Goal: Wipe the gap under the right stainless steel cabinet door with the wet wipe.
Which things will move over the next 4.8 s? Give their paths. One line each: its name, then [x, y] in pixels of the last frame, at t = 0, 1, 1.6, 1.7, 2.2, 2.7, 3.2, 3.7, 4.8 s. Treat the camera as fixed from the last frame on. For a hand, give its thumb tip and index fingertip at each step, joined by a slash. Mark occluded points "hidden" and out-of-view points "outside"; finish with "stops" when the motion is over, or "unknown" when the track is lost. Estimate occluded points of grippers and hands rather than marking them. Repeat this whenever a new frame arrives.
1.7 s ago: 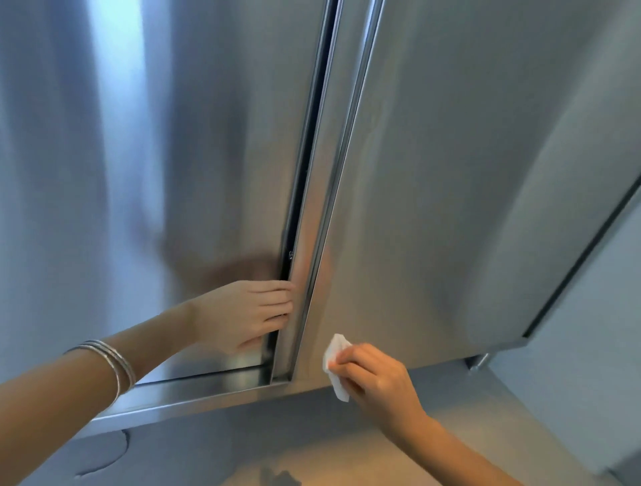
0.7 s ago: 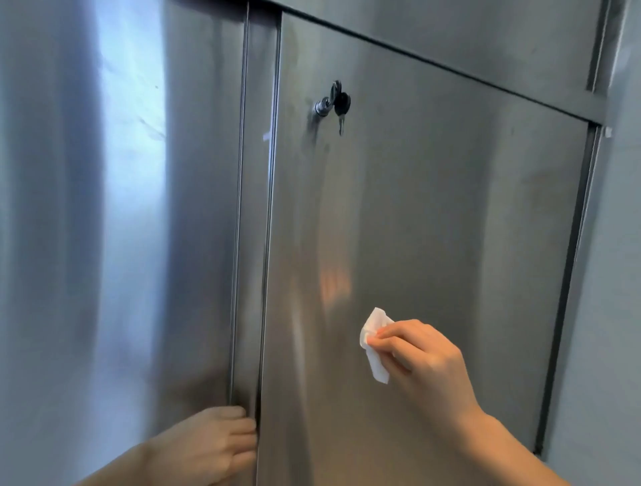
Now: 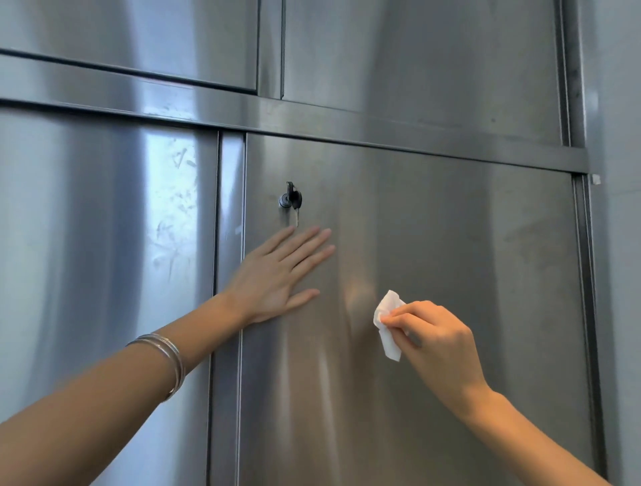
white wet wipe: [389, 323] [406, 286] [438, 285] [438, 282] [465, 257] [468, 187] [451, 195] [445, 195] [444, 181]
stainless steel sliding cabinet door with key: [411, 351] [308, 359] [294, 359] [293, 362] [356, 262] stops
left hand: [315, 285]/[323, 244] [358, 287]/[363, 245] [328, 281]/[339, 247] [324, 280]/[333, 246] [407, 232]/[403, 190] [421, 210]/[420, 173] [429, 207]/[420, 169] [421, 216]/[414, 175] [419, 217]/[413, 172]
right hand: [395, 324]/[392, 325] [411, 283]/[408, 287] [441, 288]/[440, 285] [441, 285]/[440, 282] [471, 257]/[467, 255] [473, 185]/[469, 184] [452, 196]/[451, 194] [448, 195]/[447, 198] [448, 180]/[448, 189]

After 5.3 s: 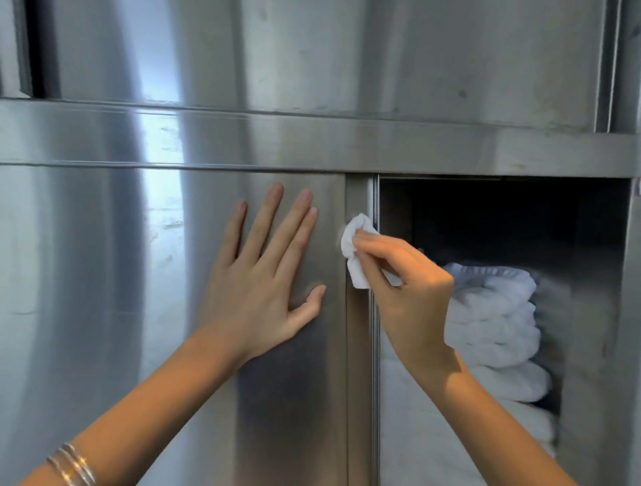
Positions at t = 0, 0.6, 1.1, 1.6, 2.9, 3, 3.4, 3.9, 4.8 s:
white wet wipe: [357, 248] [351, 243] [359, 250] [354, 285] [360, 439] [359, 426] [358, 460] [357, 472] [356, 478]
left hand: [315, 274]/[305, 203] [314, 276]/[306, 201] [317, 277]/[305, 204] [293, 327]/[295, 246] [321, 483]/[314, 413] [321, 482]/[314, 413] [322, 482]/[313, 414] outside/[294, 482] outside/[295, 481]
right hand: [363, 250]/[360, 235] [361, 265]/[355, 231] [338, 282]/[349, 244] [354, 305]/[351, 272] [360, 438]/[359, 432] [360, 424]/[359, 420] [359, 460]/[357, 457] [354, 473]/[350, 474] [359, 474]/[355, 479]

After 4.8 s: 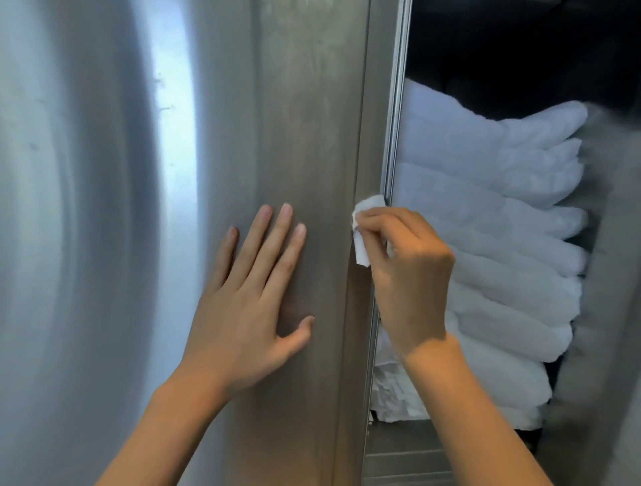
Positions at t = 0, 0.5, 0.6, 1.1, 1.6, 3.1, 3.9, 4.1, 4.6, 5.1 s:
white wet wipe: [366, 225] [360, 323] [357, 341] [349, 403] [345, 460] [348, 454] [346, 472] outside [347, 476] outside
left hand: [309, 311]/[297, 222] [302, 394]/[305, 305] [300, 402]/[305, 310] [287, 420]/[298, 309] [293, 418]/[297, 307] [275, 423]/[312, 349] [275, 467]/[312, 388] [274, 471]/[312, 388] [276, 470]/[313, 387] [284, 469]/[320, 387]
right hand: [369, 223]/[364, 225] [362, 324]/[358, 319] [360, 343]/[354, 335] [347, 400]/[348, 391] [343, 463]/[341, 451] [350, 446]/[348, 450] [343, 469]/[341, 464] outside [350, 471]/[346, 471] outside

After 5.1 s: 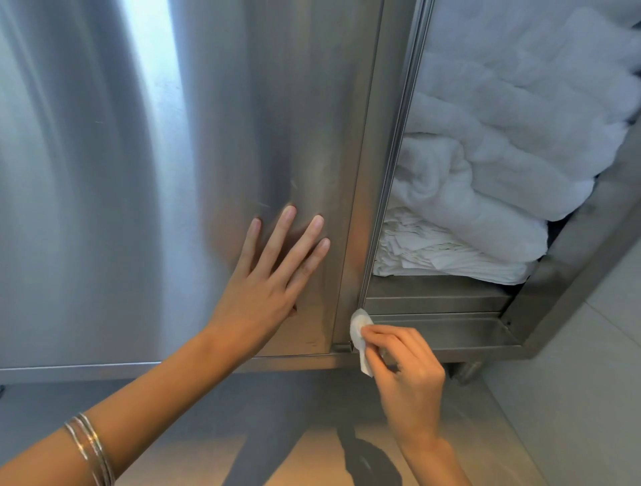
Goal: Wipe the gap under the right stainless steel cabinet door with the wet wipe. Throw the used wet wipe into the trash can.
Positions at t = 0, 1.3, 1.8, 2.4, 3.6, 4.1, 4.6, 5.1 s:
white wet wipe: [362, 338] [493, 350] [496, 341] [502, 343] outside hidden hidden hidden
stainless steel sliding cabinet door with key: [175, 90] [342, 117] [354, 110] [382, 112] [355, 103] stops
left hand: [285, 300]/[319, 226] [398, 284]/[454, 233] [362, 293]/[411, 226] [416, 284]/[472, 226] [570, 339]/[533, 251] unknown
right hand: [369, 340]/[365, 335] [499, 347]/[501, 344] [506, 339]/[505, 339] [507, 344]/[512, 342] outside unknown

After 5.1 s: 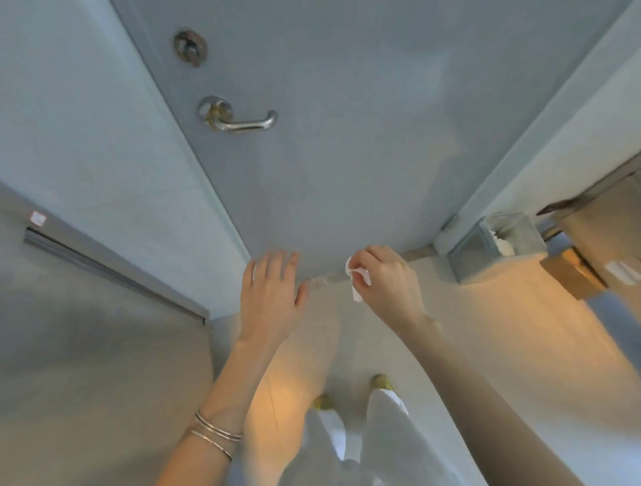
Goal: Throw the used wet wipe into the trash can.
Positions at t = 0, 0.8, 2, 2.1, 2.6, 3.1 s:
white wet wipe: [357, 278] outside outside outside outside [635, 167]
left hand: [298, 289]/[288, 262] [591, 359]/[590, 316] outside outside/[635, 204] outside/[632, 162] [625, 167]/[612, 152]
right hand: [364, 282]/[359, 276] outside outside outside outside [634, 167]/[622, 160]

